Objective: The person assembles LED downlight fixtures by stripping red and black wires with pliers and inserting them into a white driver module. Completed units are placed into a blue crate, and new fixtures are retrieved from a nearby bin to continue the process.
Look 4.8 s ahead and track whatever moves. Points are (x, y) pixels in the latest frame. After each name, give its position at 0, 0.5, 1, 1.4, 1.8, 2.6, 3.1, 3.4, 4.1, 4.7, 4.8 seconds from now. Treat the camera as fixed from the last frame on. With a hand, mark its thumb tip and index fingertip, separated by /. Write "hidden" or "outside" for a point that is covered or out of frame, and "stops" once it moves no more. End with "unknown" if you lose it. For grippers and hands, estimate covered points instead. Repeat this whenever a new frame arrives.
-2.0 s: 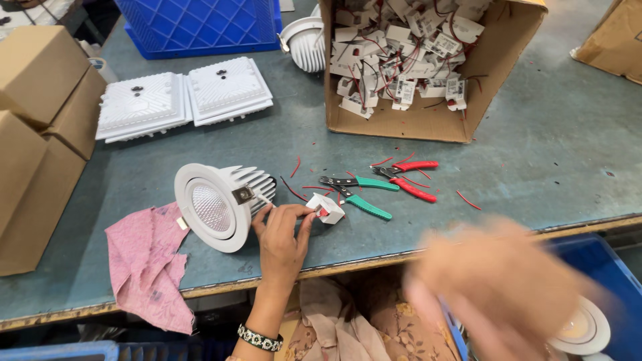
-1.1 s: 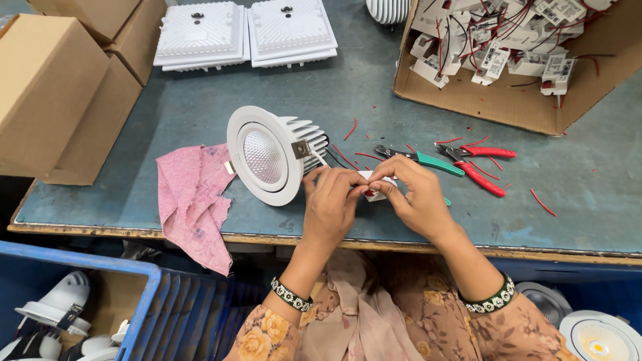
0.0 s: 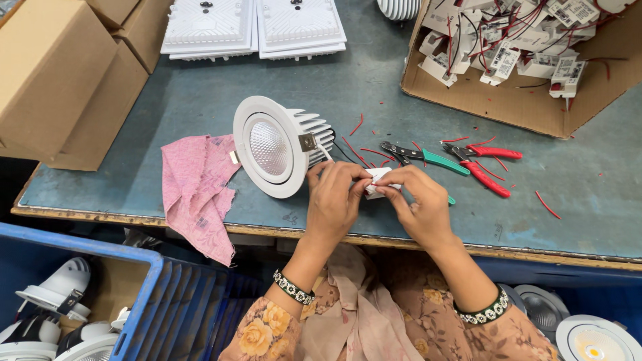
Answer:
white LED driver module: (380, 183) (378, 184) (375, 188) (375, 186) (447, 153) (453, 166) (417, 160) (418, 165) (408, 161) (400, 160) (400, 160)
left hand: (370, 179)/(363, 175) (368, 183)/(369, 179) (363, 180)/(359, 178) (363, 180)/(358, 177) (363, 183)/(359, 180) (356, 178)/(352, 177) (372, 177)/(368, 172) (375, 179)/(371, 175) (376, 181)/(371, 177) (371, 182)/(368, 177) (369, 181)/(366, 177)
right hand: (381, 189)/(384, 182) (383, 183)/(391, 180) (440, 157)/(441, 159) (372, 202)/(375, 168) (466, 162)/(451, 148) (478, 149)/(458, 143) (423, 165)/(417, 156) (409, 184)/(427, 146) (396, 186)/(409, 147) (390, 185)/(392, 156) (390, 185)/(394, 153)

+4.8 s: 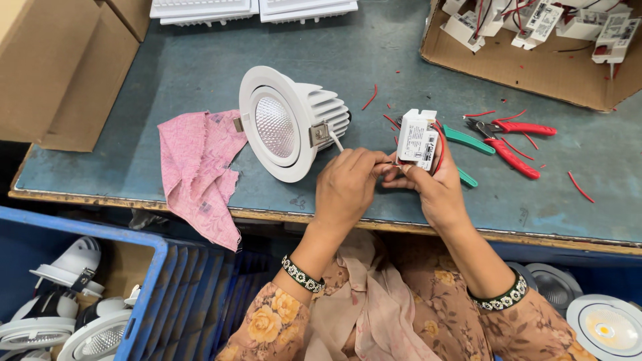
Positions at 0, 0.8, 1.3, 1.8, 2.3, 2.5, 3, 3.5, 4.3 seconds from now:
white LED driver module: (418, 139) (415, 139) (415, 139) (414, 139) (414, 141) (412, 142) (405, 142) (403, 140) (415, 136)
left hand: (386, 165)/(382, 160) (384, 163)/(379, 159) (386, 167)/(379, 161) (386, 168)/(379, 164) (386, 168)/(379, 164) (387, 169)/(382, 164) (382, 168)/(377, 164) (378, 163)/(374, 159) (396, 164)/(398, 153)
right hand: (407, 167)/(412, 132) (403, 165)/(426, 120) (403, 165)/(424, 120) (403, 166)/(425, 122) (402, 167)/(426, 122) (400, 168)/(425, 121) (395, 168)/(416, 122) (390, 167)/(410, 126) (408, 160)/(411, 134)

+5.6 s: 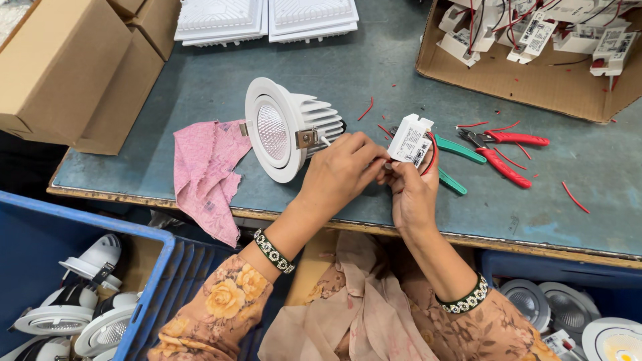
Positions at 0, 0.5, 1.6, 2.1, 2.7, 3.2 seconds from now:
white round LED downlight: (286, 129) (286, 129) (286, 129) (283, 116) (300, 139) (372, 285)
white LED driver module: (410, 140) (410, 140) (397, 141) (401, 143) (422, 150) outside
left hand: (382, 163)/(380, 156) (381, 162)/(379, 157) (368, 157)/(369, 142) (321, 144)/(314, 131) (312, 133)/(303, 106) (401, 294)/(407, 269)
right hand: (397, 163)/(409, 137) (396, 163)/(410, 136) (400, 163)/(393, 135) (393, 165)/(403, 136) (408, 171)/(422, 142) outside

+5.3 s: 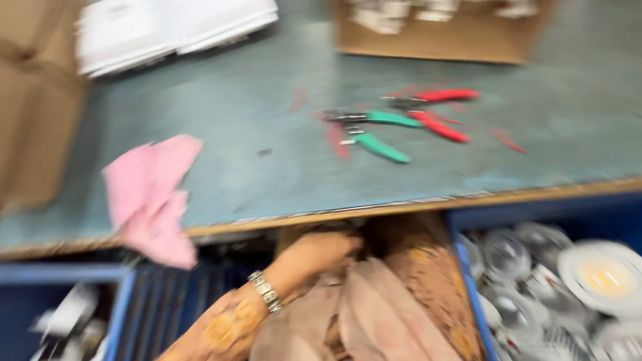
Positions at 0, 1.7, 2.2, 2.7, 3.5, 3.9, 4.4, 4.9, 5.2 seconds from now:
white round LED downlight: hidden outside outside (60, 269) (228, 148) stops
red-handled wire cutters: (431, 108) (431, 108) (431, 108) (431, 108) (431, 108) (431, 108) (413, 116) (355, 177) (348, 180)
left hand: (351, 269)/(355, 252) outside outside outside (197, 153)/(172, 138) (331, 162)/(334, 146) (306, 169)/(304, 162) (302, 169)/(302, 160) (299, 173)/(299, 162)
right hand: (577, 303)/(592, 290) (431, 207)/(434, 203) unknown

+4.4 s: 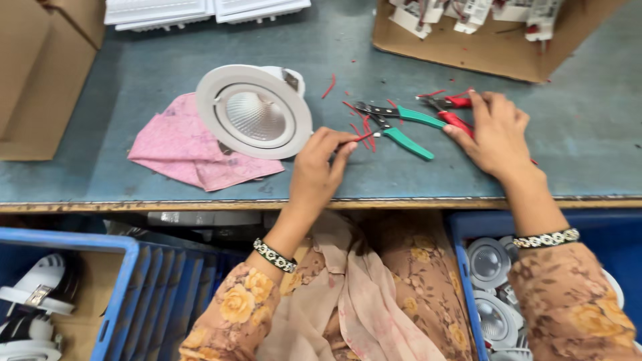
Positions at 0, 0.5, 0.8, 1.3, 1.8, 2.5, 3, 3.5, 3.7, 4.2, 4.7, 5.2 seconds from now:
red-handled wire cutters: (451, 110) (396, 157) (386, 158) (380, 160) (381, 163) (379, 160) (381, 163) (417, 142) (431, 135) (459, 111) (471, 107) (471, 107)
left hand: (353, 143)/(353, 135) (350, 142)/(352, 132) (347, 145)/(350, 134) (348, 146)/(352, 138) (348, 148)/(352, 142) (347, 147)/(351, 141) (348, 148)/(352, 143) (349, 147)/(352, 142) (351, 147)/(354, 141) (356, 147)/(352, 138) (362, 152)/(358, 145) (360, 150)/(360, 142)
right hand: (447, 129)/(471, 92) (395, 176)/(411, 140) (386, 180)/(394, 145) (375, 185)/(391, 147) (371, 189)/(391, 153) (375, 185)/(390, 151) (375, 189)/(391, 151) (425, 154)/(414, 143) (436, 153)/(435, 132) (441, 133)/(457, 114) (375, 152)/(376, 145) (375, 151)/(380, 147)

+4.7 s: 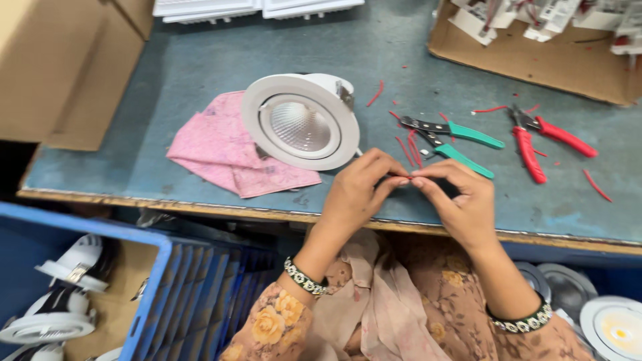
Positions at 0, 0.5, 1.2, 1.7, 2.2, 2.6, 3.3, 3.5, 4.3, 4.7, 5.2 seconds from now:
green-handled wire stripper: (445, 138) (445, 138) (445, 138) (445, 138) (445, 138) (445, 138) (496, 135) (483, 159) (418, 162) (414, 166) (418, 172)
left hand: (405, 180)/(401, 172) (402, 177)/(403, 169) (400, 176)/(398, 170) (400, 176)/(397, 168) (401, 178)/(400, 170) (399, 172)/(396, 166) (392, 166)/(389, 159) (384, 163)/(379, 155) (372, 165)/(373, 155) stops
right hand: (418, 180)/(419, 172) (418, 178)/(423, 174) (413, 179)/(418, 175) (413, 183)/(419, 179) (417, 180)/(423, 178) (422, 172)/(431, 166) (477, 148)/(490, 133) (463, 161)/(464, 163) (432, 177)/(417, 139) (427, 183)/(415, 150) (404, 197)/(435, 190)

